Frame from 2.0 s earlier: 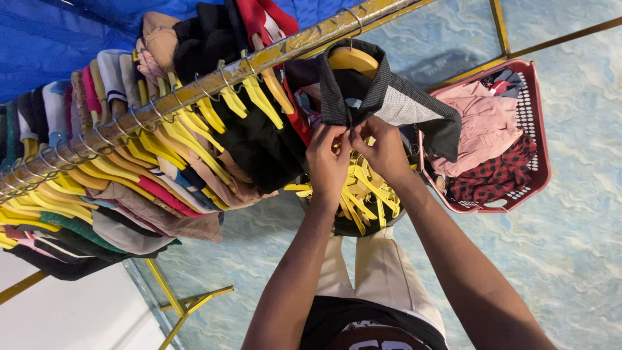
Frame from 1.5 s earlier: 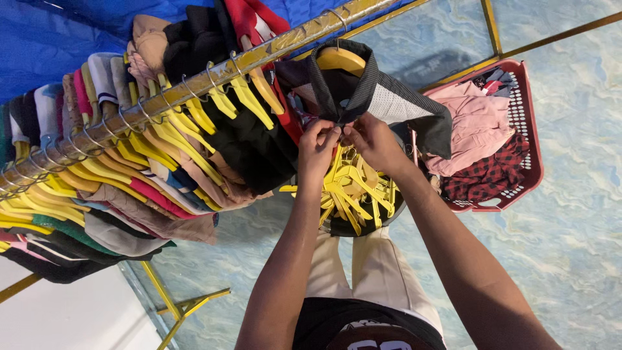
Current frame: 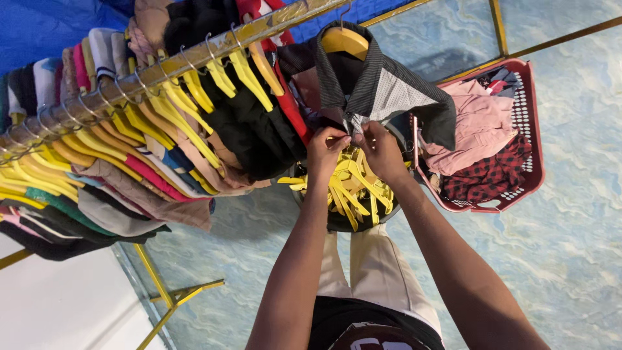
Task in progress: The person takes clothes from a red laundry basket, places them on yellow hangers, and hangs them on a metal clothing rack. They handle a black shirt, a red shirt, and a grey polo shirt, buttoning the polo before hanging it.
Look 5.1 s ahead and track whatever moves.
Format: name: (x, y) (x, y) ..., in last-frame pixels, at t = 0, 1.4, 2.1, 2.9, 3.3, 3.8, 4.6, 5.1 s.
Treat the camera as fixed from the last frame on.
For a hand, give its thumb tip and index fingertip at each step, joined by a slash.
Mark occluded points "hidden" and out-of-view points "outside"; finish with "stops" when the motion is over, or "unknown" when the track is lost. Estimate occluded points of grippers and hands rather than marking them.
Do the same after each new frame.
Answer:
grey and white collared polo shirt: (363, 99) (359, 99) (362, 99) (368, 100) (363, 104) (358, 111) (360, 112) (365, 112)
left hand: (348, 138)/(344, 135) (351, 137)/(345, 134) (353, 134)/(347, 136) (360, 145)/(356, 140) (353, 148)/(348, 144) (350, 163)/(345, 164) (352, 173)/(345, 172) (357, 173)/(353, 171)
right hand: (356, 137)/(364, 132) (352, 139)/(356, 136) (356, 139)/(361, 138) (369, 142)/(372, 144) (368, 155)/(372, 157) (366, 170)/(369, 167) (359, 176)/(361, 174) (359, 177)/(363, 176)

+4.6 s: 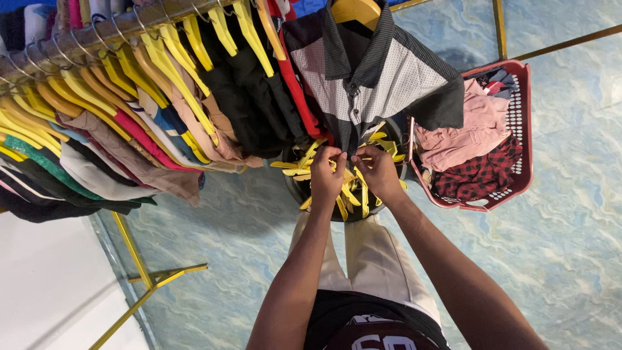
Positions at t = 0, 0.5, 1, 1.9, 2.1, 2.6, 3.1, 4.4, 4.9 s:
left hand: (345, 154)/(339, 153) (350, 154)/(346, 152) (352, 157)/(346, 154) (345, 156)/(342, 153) (345, 157)/(341, 155) (348, 155)/(345, 151) (353, 172)/(347, 155) (336, 183)/(328, 184) (343, 186)/(341, 181)
right hand: (353, 158)/(355, 158) (353, 159)/(357, 158) (352, 161)/(357, 157) (353, 160)/(360, 157) (350, 163)/(353, 161) (351, 163)/(356, 157) (361, 165)/(356, 158) (356, 183)/(360, 183) (350, 184)/(356, 183)

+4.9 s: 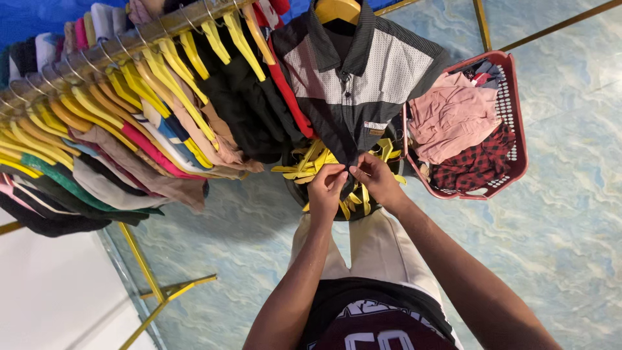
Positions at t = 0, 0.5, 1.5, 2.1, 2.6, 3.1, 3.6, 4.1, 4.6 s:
left hand: (345, 173)/(342, 168) (341, 176)/(337, 172) (342, 175)/(340, 174) (338, 174)/(333, 173) (347, 153)/(347, 152) (357, 164)/(349, 156) (335, 156)/(338, 151) (327, 169)/(326, 163) (332, 176)/(325, 163)
right hand: (351, 171)/(357, 169) (349, 175)/(352, 174) (349, 182)/(352, 169) (343, 181)/(347, 180) (348, 169)/(357, 155) (360, 154)/(361, 141) (354, 153)/(358, 147) (352, 170)/(352, 162) (357, 180)/(360, 175)

